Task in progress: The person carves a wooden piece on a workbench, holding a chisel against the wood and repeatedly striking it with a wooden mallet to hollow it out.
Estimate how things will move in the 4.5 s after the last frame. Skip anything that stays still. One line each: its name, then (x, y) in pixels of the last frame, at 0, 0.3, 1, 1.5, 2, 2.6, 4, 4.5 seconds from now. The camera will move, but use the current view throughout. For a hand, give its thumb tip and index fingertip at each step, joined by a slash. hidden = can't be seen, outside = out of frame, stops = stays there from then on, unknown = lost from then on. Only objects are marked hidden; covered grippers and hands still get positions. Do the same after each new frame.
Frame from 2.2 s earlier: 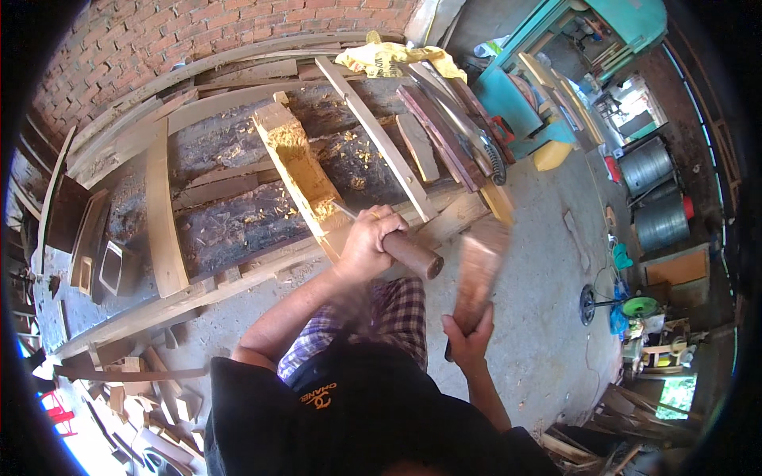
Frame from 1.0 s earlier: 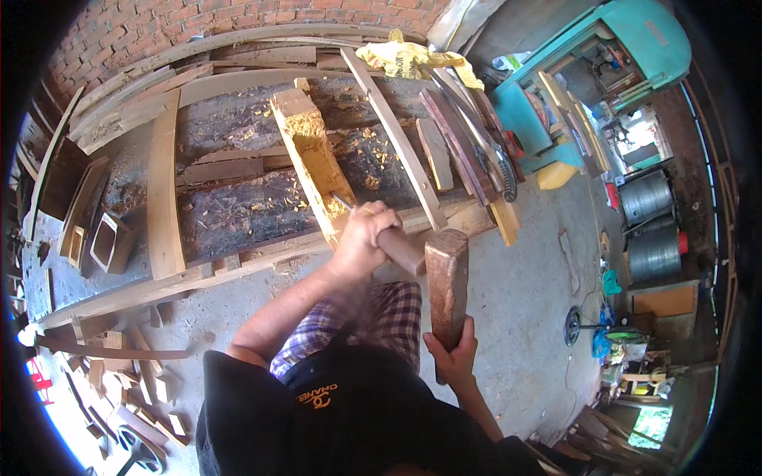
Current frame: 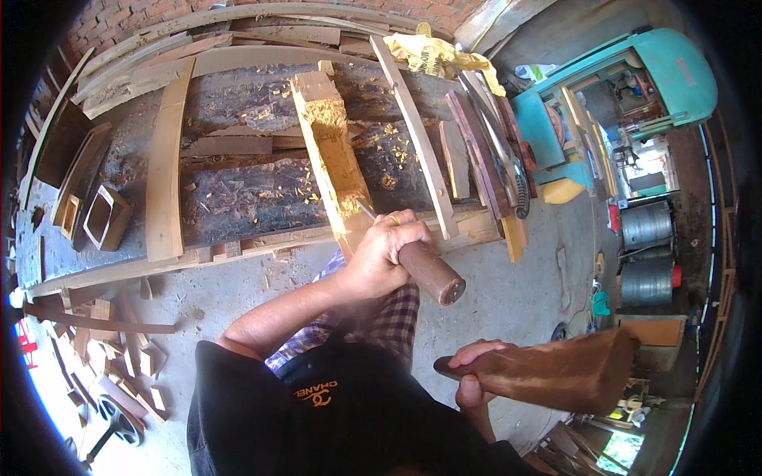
wooden-handled chisel: (411, 255) (404, 253) (392, 248) (333, 201) (601, 264) (544, 350) (304, 262) (558, 461)
club-shaped wooden mallet: (542, 374) (527, 347) (442, 294) (471, 286) (405, 330) (399, 336) (411, 360) (410, 352)
left hand: (431, 261)/(425, 248) (424, 265)/(422, 248) (415, 254)/(407, 241) (403, 207)/(390, 190) unknown
right hand: (448, 369)/(457, 353) (439, 359)/(460, 335) (421, 326)/(440, 313) (449, 316)/(459, 303) (397, 361)/(412, 348) (394, 367)/(405, 353) (395, 386)/(407, 377) (394, 378)/(411, 372)

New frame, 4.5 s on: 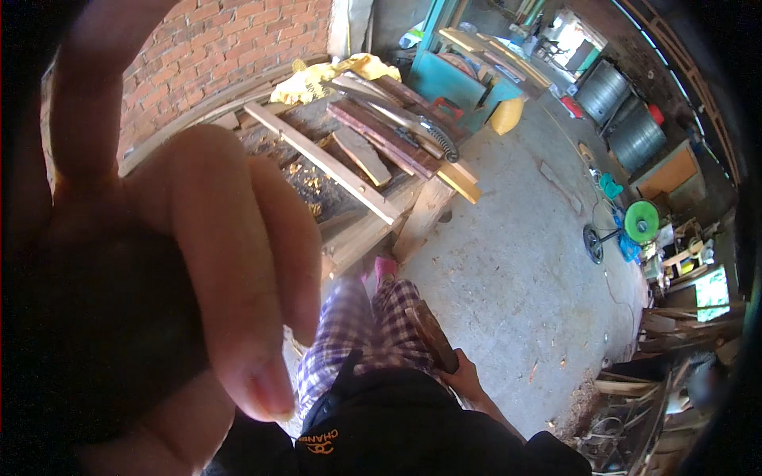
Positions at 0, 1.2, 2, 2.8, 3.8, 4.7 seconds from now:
wooden-handled chisel: (137, 309) (296, 165) (341, 241) (353, 254) (356, 266) (339, 250)
club-shaped wooden mallet: (436, 339) (417, 302) (449, 270) (439, 273) (472, 274) (428, 278)
left hand: (53, 328)/(126, 84) (367, 171)/(330, 168) (369, 225)/(344, 229) (375, 241)/(354, 243) (374, 256)/(353, 252) (361, 238)/(340, 240)
right hand: (434, 370)/(449, 356) (419, 334)/(434, 319) (438, 307)/(445, 288) (429, 317)/(438, 295) (443, 323)/(456, 293) (429, 330)/(437, 295)

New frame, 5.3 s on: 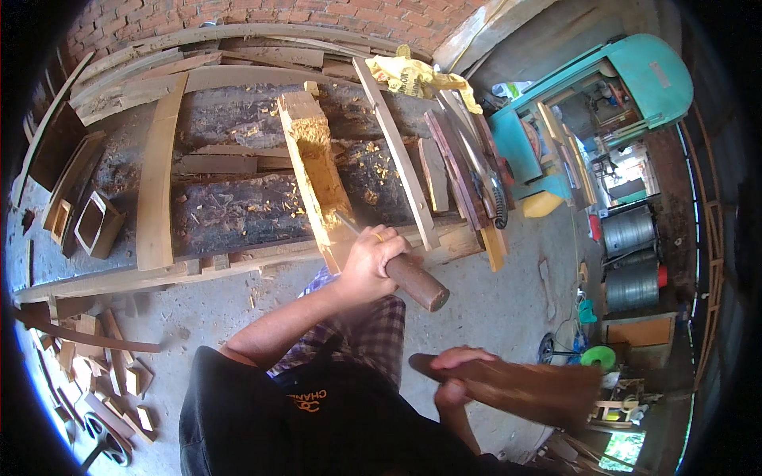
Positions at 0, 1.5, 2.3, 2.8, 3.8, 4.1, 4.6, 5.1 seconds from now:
wooden-handled chisel: (396, 268) (404, 250) (398, 259) (415, 248) (367, 258) (329, 186) (330, 177) (335, 174)
club-shaped wooden mallet: (514, 387) (460, 310) (529, 369) (465, 322) (458, 343) (426, 332) (421, 261) (398, 171)
left hand: (418, 267)/(403, 256) (405, 257)/(411, 240) (401, 266)/(404, 249) (414, 264)/(420, 247) (375, 273)/(380, 258) (351, 208)/(353, 183) (352, 201)/(349, 169) (165, 6)/(280, 41)
right hand: (422, 368)/(442, 347) (435, 340)/(458, 323) (436, 362)/(455, 348) (418, 350)/(433, 344) (418, 365)/(430, 361) (404, 359)/(412, 349) (410, 291)/(418, 286) (399, 174)/(396, 164)

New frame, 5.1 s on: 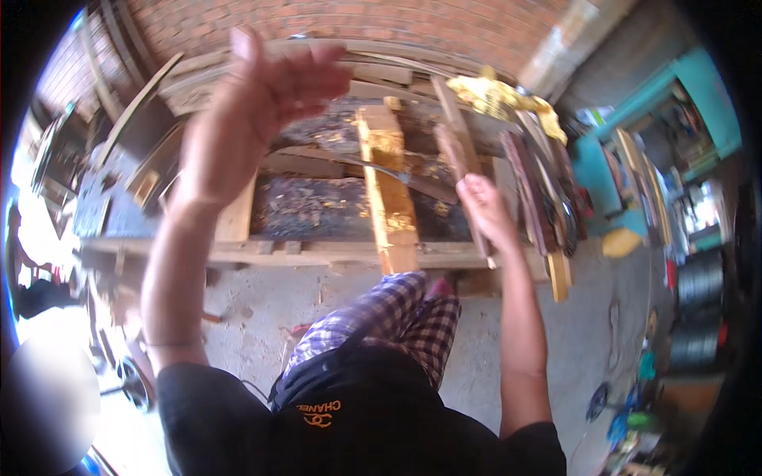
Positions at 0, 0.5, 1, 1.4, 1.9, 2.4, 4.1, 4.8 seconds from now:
right hand: (464, 187)/(464, 178) (126, 365)/(125, 250) (181, 321)/(171, 260) (202, 288)/(193, 227) (638, 167)/(460, 33) unknown

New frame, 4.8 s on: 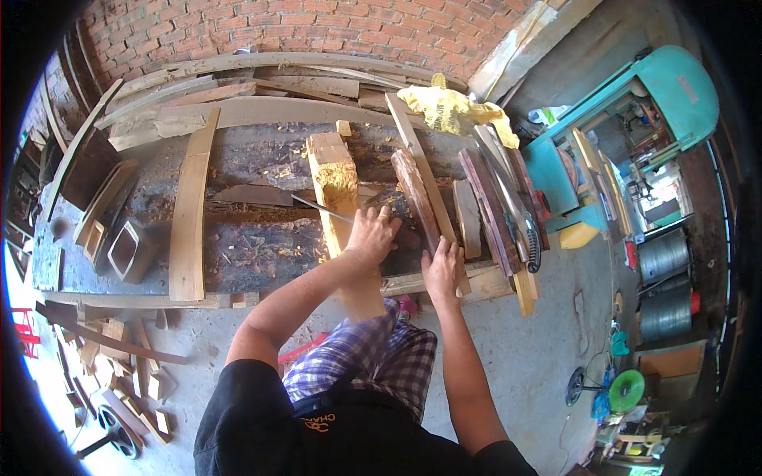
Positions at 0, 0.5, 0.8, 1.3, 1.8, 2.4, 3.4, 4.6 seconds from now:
wooden-handled chisel: (363, 225) (430, 333) (435, 357) (431, 348) (417, 360) (412, 363) (415, 361) (429, 354)
club-shaped wooden mallet: (420, 205) (460, 260) (516, 365) (521, 431) (480, 383) (455, 376) (448, 385) (516, 407)
left hand: (391, 246)/(393, 225) (445, 330)/(454, 322) (456, 345)/(455, 333) (454, 331)/(450, 321) (442, 344)/(430, 336) (437, 337)/(420, 335) (438, 334)/(422, 335) (455, 332)/(445, 323)
right hand: (428, 253)/(444, 239) (448, 317)/(451, 310) (459, 377)/(476, 370) (455, 409)/(463, 398) (425, 404)/(439, 396) (422, 399)/(435, 389) (419, 403)/(423, 404) (454, 413)/(457, 407)

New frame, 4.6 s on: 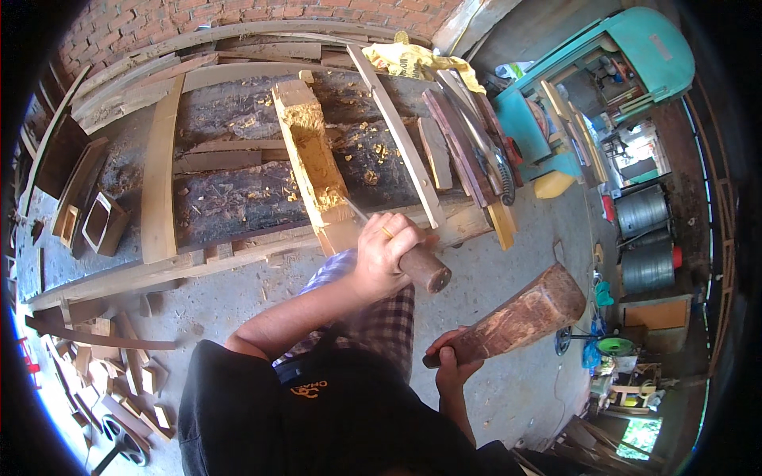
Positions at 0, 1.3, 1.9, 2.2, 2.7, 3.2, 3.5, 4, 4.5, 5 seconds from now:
wooden-handled chisel: (406, 256) (368, 137) (356, 137) (357, 139) (350, 148) (328, 158) (316, 164) (297, 173) (294, 189) (332, 160)
club-shaped wooden mallet: (512, 325) (506, 281) (462, 185) (457, 170) (446, 138) (357, 142) (354, 129) (365, 171) (360, 138) (495, 156)
left hand: (434, 251)/(422, 239) (412, 148)/(388, 138) (397, 153)/(376, 142) (399, 153)/(377, 144) (390, 165)/(373, 158) (359, 185)/(361, 153) (353, 179)/(352, 151) (337, 176)/(331, 147) (337, 190)/(333, 162) (374, 171)/(355, 163)
right hand: (445, 345)/(447, 341) (449, 329)/(466, 310) (451, 268)/(475, 241) (455, 251)/(477, 222) (458, 243)/(489, 199) (421, 247)/(462, 193) (419, 252)/(459, 198) (400, 242)/(423, 195) (403, 227)/(437, 179) (485, 244)/(504, 217)

